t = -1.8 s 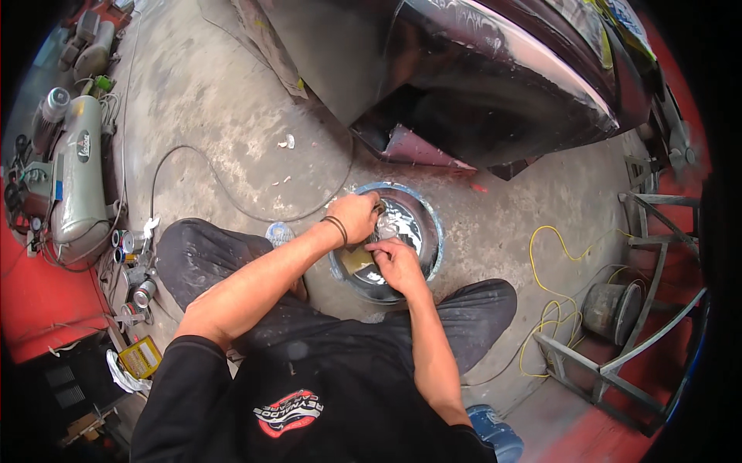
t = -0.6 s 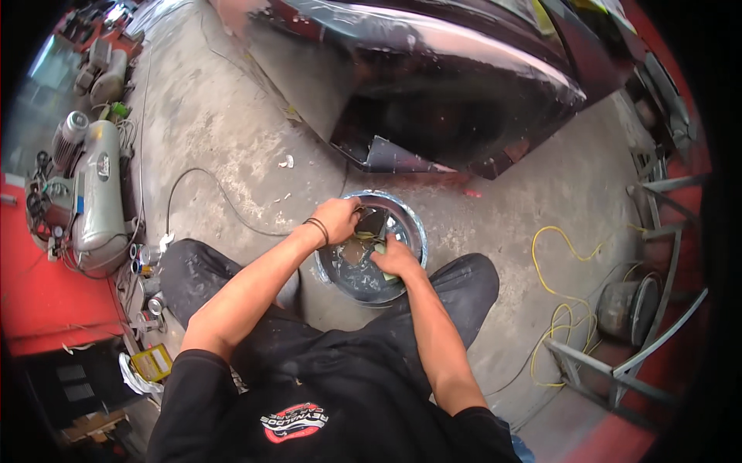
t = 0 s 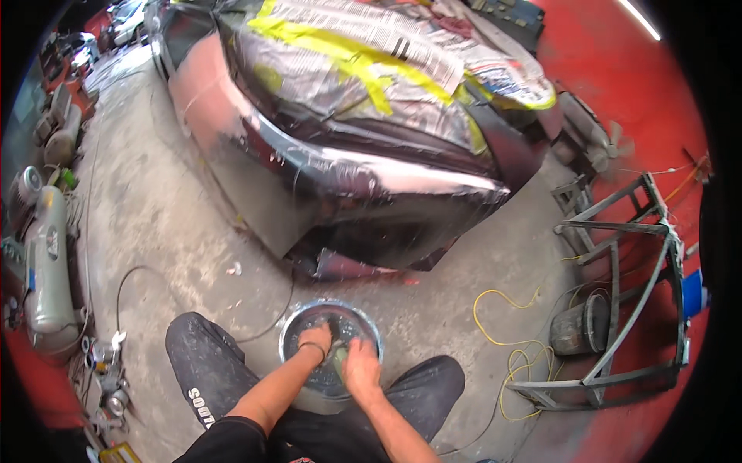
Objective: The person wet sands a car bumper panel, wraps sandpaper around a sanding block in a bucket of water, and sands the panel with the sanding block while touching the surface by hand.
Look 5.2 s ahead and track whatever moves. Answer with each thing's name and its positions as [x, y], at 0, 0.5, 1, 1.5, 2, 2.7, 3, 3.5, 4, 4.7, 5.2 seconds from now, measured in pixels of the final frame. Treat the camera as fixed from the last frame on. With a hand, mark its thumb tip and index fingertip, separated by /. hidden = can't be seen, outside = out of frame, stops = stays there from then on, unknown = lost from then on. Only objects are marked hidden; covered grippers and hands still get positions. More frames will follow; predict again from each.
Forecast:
green sanding block: [341, 360] [342, 368] [362, 356] [356, 341] [352, 341] [356, 335] [359, 323] [361, 344] [347, 350] [487, 189] [461, 186]
black sandpaper piece: hidden hidden [345, 335] [354, 326] [351, 327] [360, 316] [369, 309] [368, 332] [415, 279] [483, 187] [454, 181]
left hand: [322, 334]/[318, 328] [331, 340]/[329, 337] [340, 332]/[342, 325] [341, 330]/[358, 320] [336, 327]/[358, 322] [332, 325]/[359, 315] [341, 327]/[361, 308] [333, 302]/[343, 285] [311, 311]/[307, 305] [311, 315]/[307, 309] [309, 316]/[305, 310]
right hand: [334, 362]/[348, 343] [334, 375]/[351, 367] [366, 353]/[372, 336] [349, 347]/[378, 330] [347, 347]/[371, 332] [349, 344]/[378, 327] [349, 341]/[367, 330] [377, 335]/[372, 325] [342, 349]/[356, 343] [484, 183]/[501, 177] [458, 184]/[477, 172]

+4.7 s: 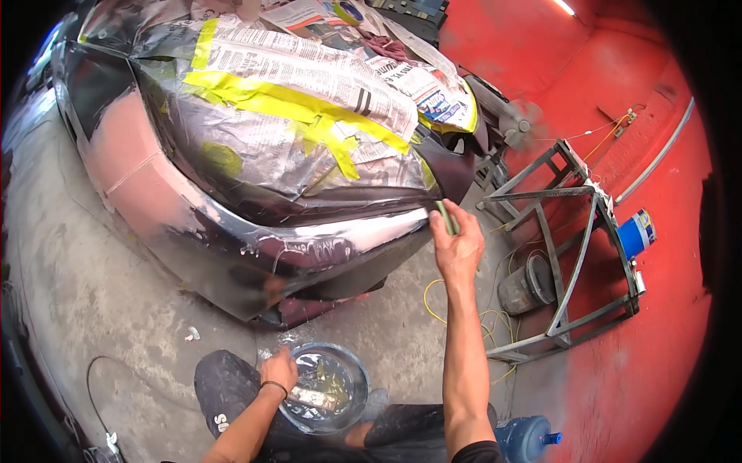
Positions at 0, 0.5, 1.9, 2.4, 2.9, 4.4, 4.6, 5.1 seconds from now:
green sanding block: [446, 218] [427, 224] [358, 232] [307, 233] [379, 227] [389, 227] [331, 226] [358, 225]
black sandpaper piece: [439, 214] [416, 217] hidden hidden [367, 223] [374, 222] [316, 218] [342, 217]
left hand: [293, 359]/[287, 354] [292, 360]/[285, 356] [296, 362]/[289, 354] [299, 361]/[292, 352] [304, 359]/[298, 349] [304, 360]/[298, 350] [308, 360]/[301, 349] [312, 360]/[303, 347]
right hand: [441, 212]/[454, 201] [421, 221]/[435, 204] [358, 231]/[377, 211] [304, 234]/[330, 215] [347, 227]/[370, 209] [370, 227]/[387, 213] [315, 228]/[337, 213] [334, 224]/[356, 209]

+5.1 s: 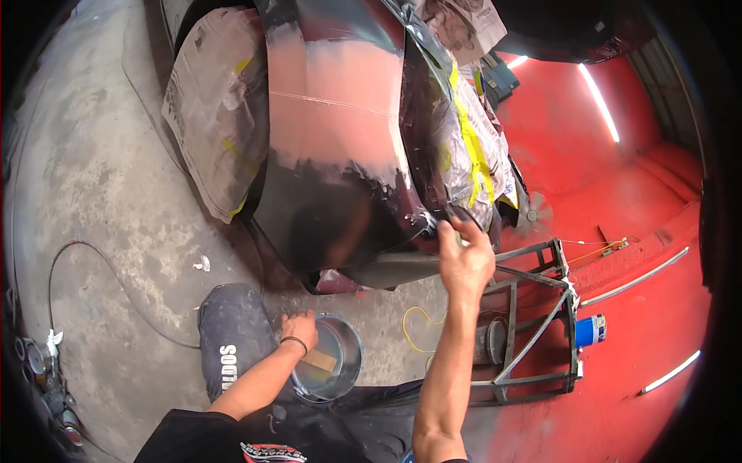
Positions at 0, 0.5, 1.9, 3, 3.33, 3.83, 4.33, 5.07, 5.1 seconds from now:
green sanding block: [457, 233] [465, 242] [461, 246] [482, 254] [479, 249] [450, 238] [435, 226] [476, 245] [476, 246]
black sandpaper piece: [449, 223] hidden hidden [478, 248] hidden hidden hidden hidden hidden
left hand: [312, 330]/[308, 315] [311, 331]/[307, 317] [292, 327]/[289, 318] [295, 328]/[291, 318] [298, 328]/[293, 317] [296, 326]/[292, 315] [294, 328]/[289, 314] [303, 328]/[298, 315] [303, 328]/[298, 315]
right hand: [445, 226]/[456, 223] [456, 235]/[466, 232] [460, 244]/[468, 236] [476, 248]/[483, 242] [475, 245]/[482, 241] [444, 236]/[451, 231] [431, 226]/[438, 221] [462, 238]/[466, 239] [463, 239]/[467, 240]

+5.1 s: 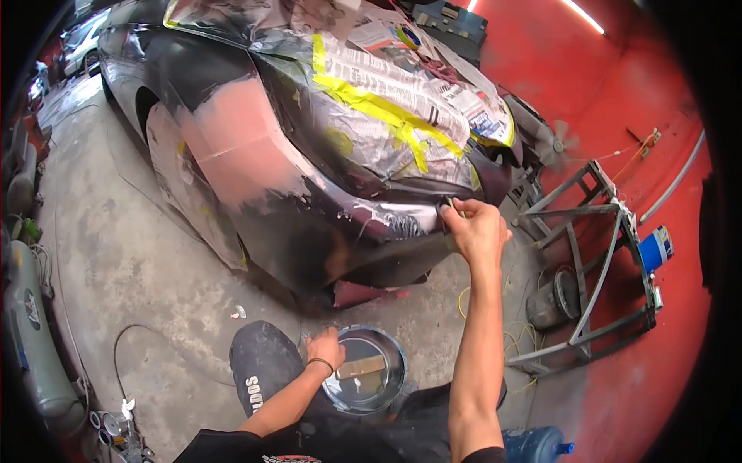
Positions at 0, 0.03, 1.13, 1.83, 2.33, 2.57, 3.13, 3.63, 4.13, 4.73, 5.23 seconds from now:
green sanding block: [453, 208] [454, 210] [487, 214] [492, 212] [434, 211] [453, 210] [489, 214] [478, 214] [459, 214] [488, 264] [488, 298]
black sandpaper piece: hidden hidden [480, 209] [484, 207] [458, 206] [441, 206] [480, 210] [471, 209] [475, 233] [477, 259] [478, 291]
left hand: [339, 346]/[332, 335] [339, 346]/[332, 335] [331, 349]/[324, 339] [334, 348]/[328, 338] [335, 347]/[328, 336] [337, 346]/[330, 335] [337, 347]/[331, 337] [333, 347]/[327, 336] [331, 347]/[326, 338] [350, 372]/[346, 370] [384, 308]/[386, 300]
right hand: [430, 208]/[442, 206] [432, 210]/[444, 207] [482, 215]/[489, 206] [479, 211]/[487, 204] [423, 211]/[436, 200] [442, 212]/[455, 204] [468, 212]/[476, 206] [461, 212]/[470, 205] [447, 215]/[456, 205] [482, 263]/[488, 253] [480, 299]/[487, 286]

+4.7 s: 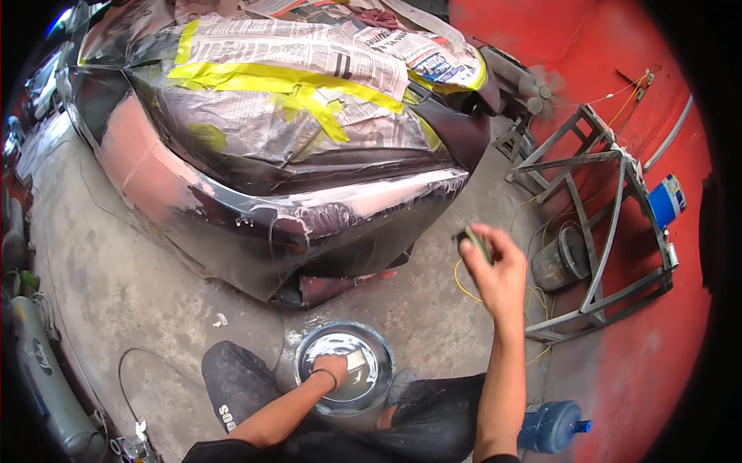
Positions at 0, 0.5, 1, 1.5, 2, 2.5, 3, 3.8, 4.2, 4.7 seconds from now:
green sanding block: [478, 244] [482, 287] [463, 269] [469, 256] [382, 378] hidden hidden [446, 200] [467, 194] [462, 193]
black sandpaper piece: [464, 240] [467, 279] [451, 259] [456, 252] hidden hidden hidden [434, 191] [453, 183] [449, 183]
left hand: [344, 367]/[341, 365] [343, 316]/[344, 307] [436, 221]/[448, 176] [374, 265]/[377, 198] [363, 341]/[371, 318] [358, 328]/[365, 321] [354, 336]/[358, 322] [350, 336]/[354, 324] stops
right hand: [469, 245]/[477, 229] [471, 290]/[480, 272] [456, 270]/[464, 252] [459, 262]/[466, 249] [368, 371]/[371, 361] [348, 383]/[360, 379] [431, 293]/[449, 279] [437, 192]/[453, 178] [446, 191]/[462, 180] [449, 189]/[465, 177]

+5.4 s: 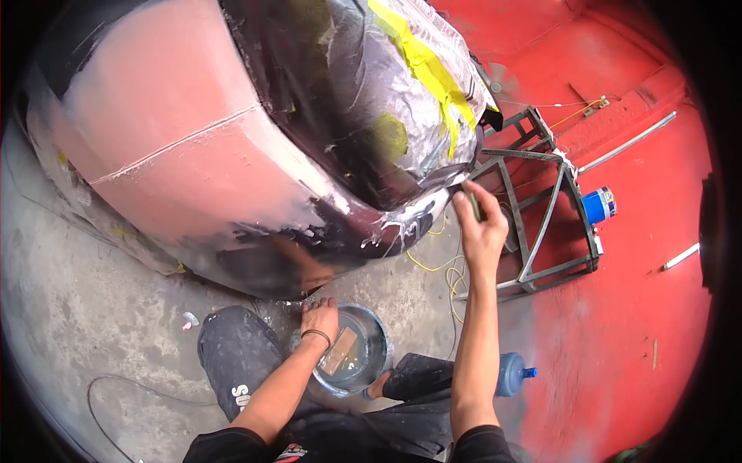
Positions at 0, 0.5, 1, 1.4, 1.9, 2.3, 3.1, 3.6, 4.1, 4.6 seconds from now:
green sanding block: [473, 204] [457, 209] [448, 222] [428, 235] [416, 249] [447, 209] [461, 194] [435, 199] [465, 190] [426, 217]
black sandpaper piece: [459, 191] [442, 197] [431, 207] [412, 222] [399, 240] [438, 196] [456, 183] [429, 188] [459, 180] [415, 208]
left hand: [330, 322]/[329, 304] [329, 320]/[329, 304] [328, 319]/[326, 305] [325, 316]/[325, 302] [324, 313]/[323, 303] [319, 317]/[320, 300] [312, 316]/[313, 300] [307, 316]/[309, 299] stops
right hand: [456, 195]/[464, 183] [445, 208]/[456, 194] [436, 220]/[451, 201] [416, 234]/[440, 215] [409, 240]/[429, 228] [437, 205]/[449, 198] [446, 189]/[456, 185] [438, 191]/[448, 188] [452, 183]/[459, 178] [432, 206]/[447, 203]

